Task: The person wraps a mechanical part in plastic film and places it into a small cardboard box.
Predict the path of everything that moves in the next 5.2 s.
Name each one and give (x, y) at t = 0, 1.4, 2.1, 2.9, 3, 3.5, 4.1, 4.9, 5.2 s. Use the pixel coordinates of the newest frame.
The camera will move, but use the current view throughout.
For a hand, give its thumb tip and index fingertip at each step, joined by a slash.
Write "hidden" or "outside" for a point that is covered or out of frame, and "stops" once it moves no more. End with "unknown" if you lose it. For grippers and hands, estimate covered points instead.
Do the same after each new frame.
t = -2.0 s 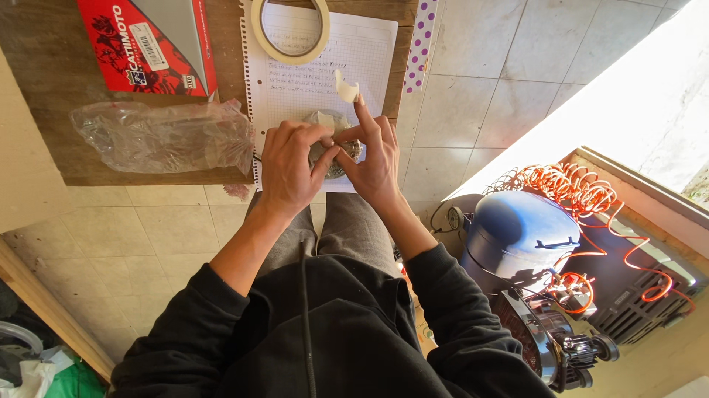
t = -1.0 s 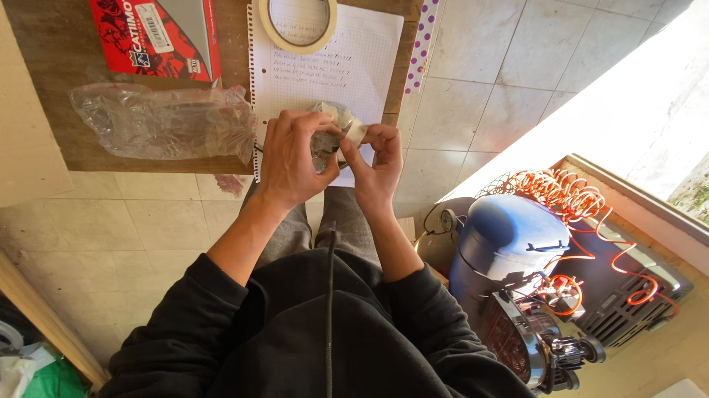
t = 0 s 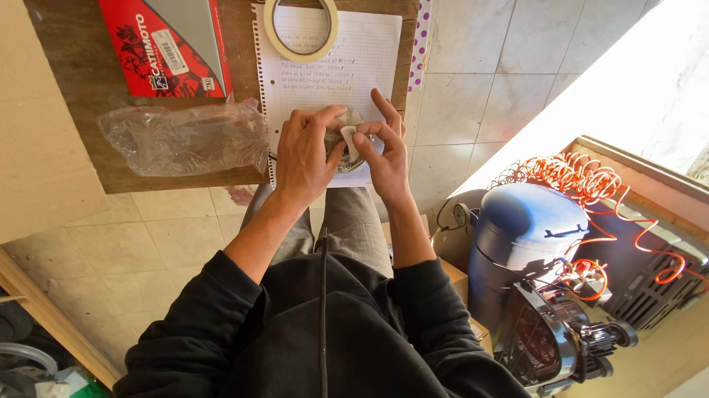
round metal clutch assembly: (345, 142) (347, 137) (346, 140) (341, 133) (339, 132) (337, 149) (344, 196) (346, 156) (349, 168)
clear plastic bag with red print: (186, 138) (186, 138) (186, 138) (186, 138) (186, 138) (186, 138) (186, 138) (186, 138) (202, 120)
strip of masking tape: (349, 142) (353, 121) (352, 127) (346, 122) (346, 120) (335, 137) hidden hidden hidden
left hand: (342, 142)/(344, 109) (337, 138)/(351, 117) (336, 131)/(344, 107) (325, 136)/(308, 118) (328, 139)/(307, 117) (345, 153)/(303, 107) (292, 178)/(347, 147) (288, 160)/(247, 137) (265, 147)/(251, 146)
right hand: (355, 135)/(355, 137) (343, 121)/(370, 106) (335, 144)/(361, 113) (345, 139)/(369, 109) (343, 140)/(369, 110) (337, 157)/(352, 135) (327, 195)/(324, 144) (365, 141)/(358, 131) (369, 147)/(364, 144)

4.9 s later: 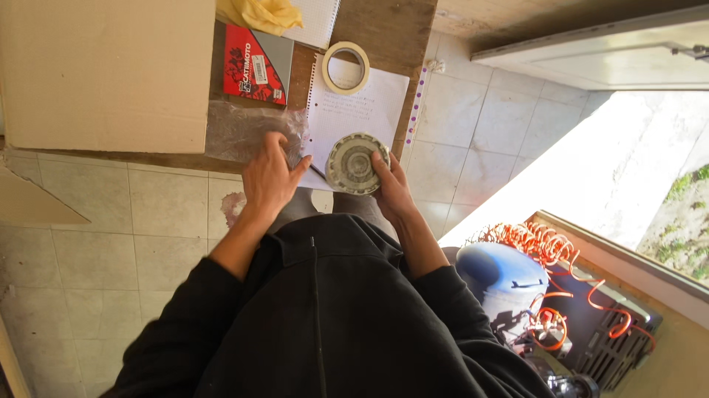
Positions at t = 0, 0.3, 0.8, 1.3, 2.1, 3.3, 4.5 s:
round metal clutch assembly: (358, 164) (360, 172) (388, 185) (399, 207) (395, 196) (372, 203) (395, 195)
clear plastic bag with red print: (246, 130) (251, 124) (249, 125) (349, 147) (319, 148) (342, 136) (362, 146)
left hand: (312, 163)/(284, 141) (290, 157)/(280, 154) (292, 163)/(283, 160) (378, 197)/(364, 192) (275, 131)/(283, 99) (321, 158)/(310, 156) (381, 167)/(362, 190)
right hand: (375, 152)/(369, 148) (377, 156)/(373, 157) (410, 155)/(374, 157) (406, 184)/(382, 177) (419, 165)/(371, 153) (373, 185)/(361, 159) (386, 202)/(403, 187)

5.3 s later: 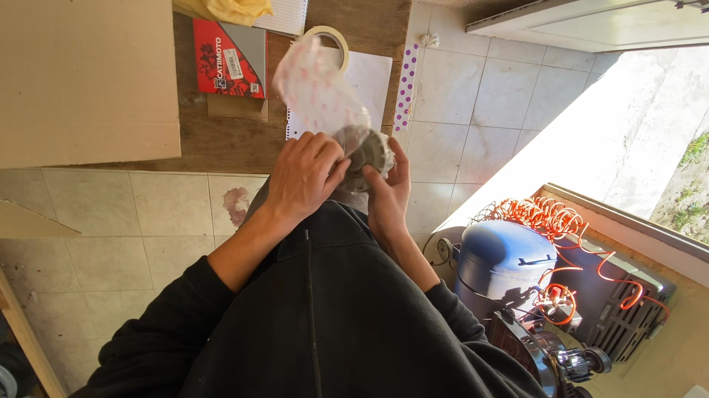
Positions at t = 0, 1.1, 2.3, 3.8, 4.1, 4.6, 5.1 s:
round metal clutch assembly: (362, 158) (374, 166) (349, 159) (313, 164) (319, 167) (331, 157) (333, 164)
clear plastic bag with red print: (318, 92) (345, 105) (341, 127) (301, 124) (298, 118) (329, 130) (337, 140)
left hand: (348, 159)/(334, 165) (375, 161)/(374, 144) (321, 171)/(313, 177) (297, 144)/(285, 149) (311, 161)/(308, 159) (315, 192)/(301, 175) (315, 176)/(304, 170)
right hand: (365, 168)/(392, 142) (366, 163)/(373, 134) (366, 160)/(378, 146) (309, 177)/(315, 144) (311, 176)/(320, 153) (345, 155)/(357, 149) (347, 157)/(349, 161)

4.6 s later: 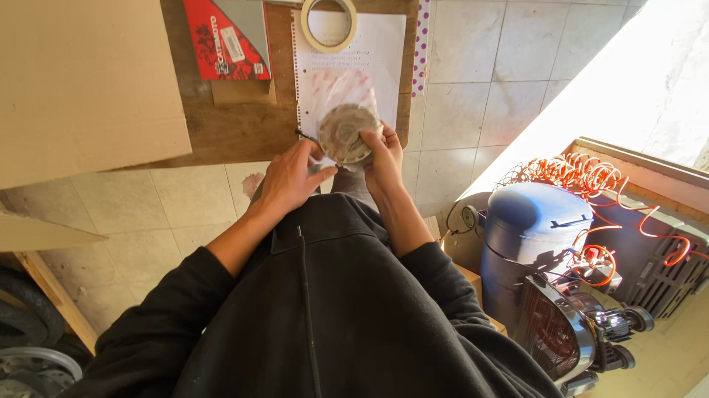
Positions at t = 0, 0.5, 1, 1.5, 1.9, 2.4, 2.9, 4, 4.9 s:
round metal clutch assembly: (348, 134) (351, 141) (353, 148) (356, 150) (356, 126) (362, 125) (354, 136) (349, 128) (352, 111)
clear plastic bag with red print: (343, 105) (353, 115) (349, 119) (354, 116) (354, 94) (363, 101) (348, 128) (350, 133) (355, 111)
left hand: (334, 173)/(318, 157) (334, 157)/(321, 152) (332, 153)/(327, 151) (349, 167)/(329, 144) (365, 164)/(332, 147) (358, 154)/(344, 161) (372, 166)/(360, 172) (347, 140)/(321, 137) (326, 131)/(334, 116)
right hand: (362, 130)/(374, 122) (364, 132)/(367, 136) (373, 141)/(357, 142) (377, 134)/(349, 131) (368, 134)/(392, 123) (379, 129)/(399, 128) (378, 133)/(386, 144) (385, 128)/(388, 115) (372, 156)/(376, 76)

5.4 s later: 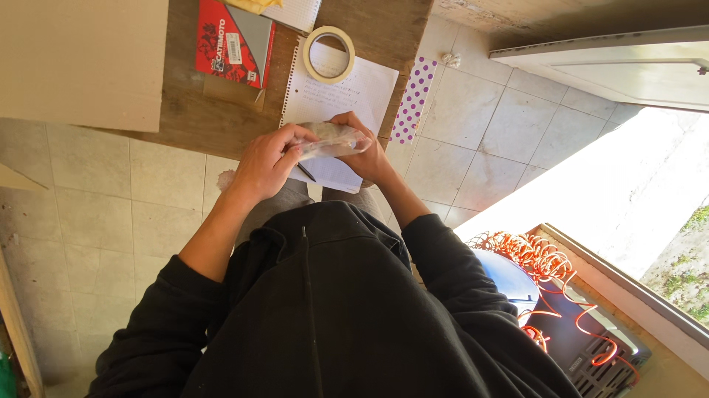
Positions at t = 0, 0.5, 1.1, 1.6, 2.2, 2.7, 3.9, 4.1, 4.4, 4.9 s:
round metal clutch assembly: (326, 140) (312, 155) (295, 180) (311, 193) (339, 198) (328, 208) (296, 189) (295, 186) (305, 181) (325, 193)
clear plastic bag with red print: (330, 140) (321, 145) (301, 160) (317, 175) (338, 178) (328, 189) (299, 174) (299, 169) (309, 160) (326, 175)
left hand: (298, 151)/(313, 141) (321, 178)/(304, 109) (299, 146)/(293, 152) (326, 155)/(318, 159) (348, 156)/(341, 164) (336, 162)/(331, 171) (315, 153)/(301, 157) (311, 149)/(302, 153) (302, 140)/(294, 134) (338, 161)/(322, 139)
right hand: (323, 152)/(331, 122) (317, 142)/(320, 135) (315, 152)/(313, 147) (340, 151)/(349, 169) (386, 158)/(365, 147) (337, 169)/(353, 182) (321, 140)/(342, 138) (307, 142)/(304, 148) (327, 142)/(323, 152) (342, 149)/(340, 165)

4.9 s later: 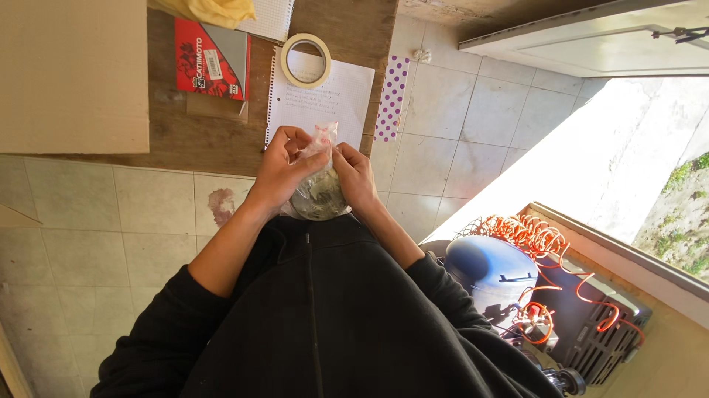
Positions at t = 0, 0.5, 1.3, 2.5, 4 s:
round metal clutch assembly: (319, 192) (328, 189) (285, 188) (280, 169) (352, 165)
clear plastic bag with red print: (318, 175) (324, 177) (286, 180) (278, 168) (351, 163)
small red cardboard box: (212, 59) (212, 59) (212, 59) (212, 59) (250, 78)
left hand: (328, 158)/(310, 140) (325, 136)/(317, 137) (281, 161)/(274, 164) (275, 154)/(289, 155) (296, 143)/(292, 134)
right hand: (330, 149)/(330, 164) (323, 161)/(325, 156) (301, 156)/(296, 130) (294, 163)/(295, 156) (367, 173)/(367, 164)

